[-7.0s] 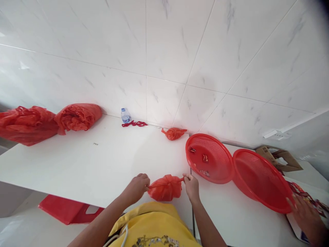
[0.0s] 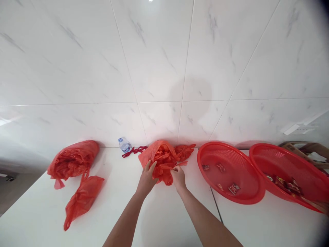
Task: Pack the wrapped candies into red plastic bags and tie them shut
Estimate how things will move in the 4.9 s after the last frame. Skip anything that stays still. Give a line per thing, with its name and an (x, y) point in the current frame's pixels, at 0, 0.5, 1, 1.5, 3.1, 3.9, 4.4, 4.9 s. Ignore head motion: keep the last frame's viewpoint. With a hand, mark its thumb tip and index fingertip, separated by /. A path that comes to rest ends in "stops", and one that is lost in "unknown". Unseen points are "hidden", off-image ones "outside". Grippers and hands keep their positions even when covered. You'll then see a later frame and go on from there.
red plastic bag: (166, 174) (192, 188) (200, 199) (199, 231) (208, 246) (192, 227) (178, 208) (181, 210)
red plastic basket: (231, 172) (231, 172) (231, 172) (231, 172) (231, 172) (232, 173) (256, 230) outside
left hand: (156, 178)/(156, 162) (163, 172)/(162, 158) (165, 185)/(165, 172) (191, 219)/(192, 219) (189, 237)/(183, 234) (171, 210)/(173, 215) (161, 203)/(167, 207) (164, 214)/(167, 214)
right hand: (172, 171)/(173, 171) (202, 184)/(204, 187) (208, 197)/(211, 203) (209, 222)/(203, 221) (211, 243)/(212, 241) (239, 206)/(234, 192) outside outside

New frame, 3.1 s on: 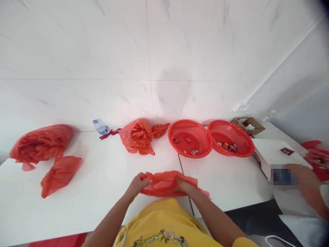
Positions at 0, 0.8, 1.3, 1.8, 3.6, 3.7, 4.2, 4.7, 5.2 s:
red plastic bag: (166, 184) (154, 174) (145, 165) (149, 168) (154, 174) (155, 174) (158, 171) (154, 171) (150, 167)
red plastic basket: (190, 139) (189, 138) (196, 168) (209, 188) stops
handful of wrapped candies: (188, 146) (188, 146) (188, 146) (188, 146) (191, 176) (193, 179) (191, 182) (154, 167) (152, 165)
left hand: (151, 180)/(148, 180) (139, 165)/(141, 170) (130, 162)/(136, 166) (134, 171)/(138, 172) (139, 177)/(137, 177) (139, 177)/(136, 177) (141, 175)/(140, 175) (140, 176)/(139, 176) (142, 170)/(138, 169)
right hand: (169, 182)/(170, 183) (191, 159)/(189, 152) (194, 200)/(190, 191) (204, 198)/(210, 195) (192, 179)/(190, 176) (193, 183)/(191, 180) (187, 179)/(188, 178) (161, 166)/(161, 164) (164, 161)/(162, 153)

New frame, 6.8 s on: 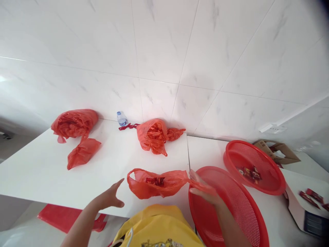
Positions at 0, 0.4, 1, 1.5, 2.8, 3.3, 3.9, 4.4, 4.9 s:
red plastic bag: (158, 184) (162, 184) (168, 186) (165, 191) (166, 188) (168, 178) (144, 188) (80, 166) (80, 166)

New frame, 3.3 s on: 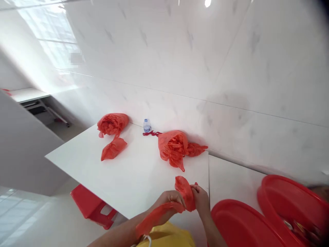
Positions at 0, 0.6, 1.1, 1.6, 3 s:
bundle of red plastic bags: (173, 148) (173, 148) (173, 148) (174, 143) (183, 143)
red plastic bag: (184, 196) (157, 198) (112, 160) stops
left hand: (186, 208)/(182, 211) (153, 195)/(157, 190) (144, 167)/(145, 156) (168, 160)/(175, 156) (162, 149)/(165, 146)
right hand: (192, 187)/(189, 187) (185, 194)/(183, 191) (181, 199)/(178, 196) (180, 178)/(177, 170) (222, 192)/(232, 181)

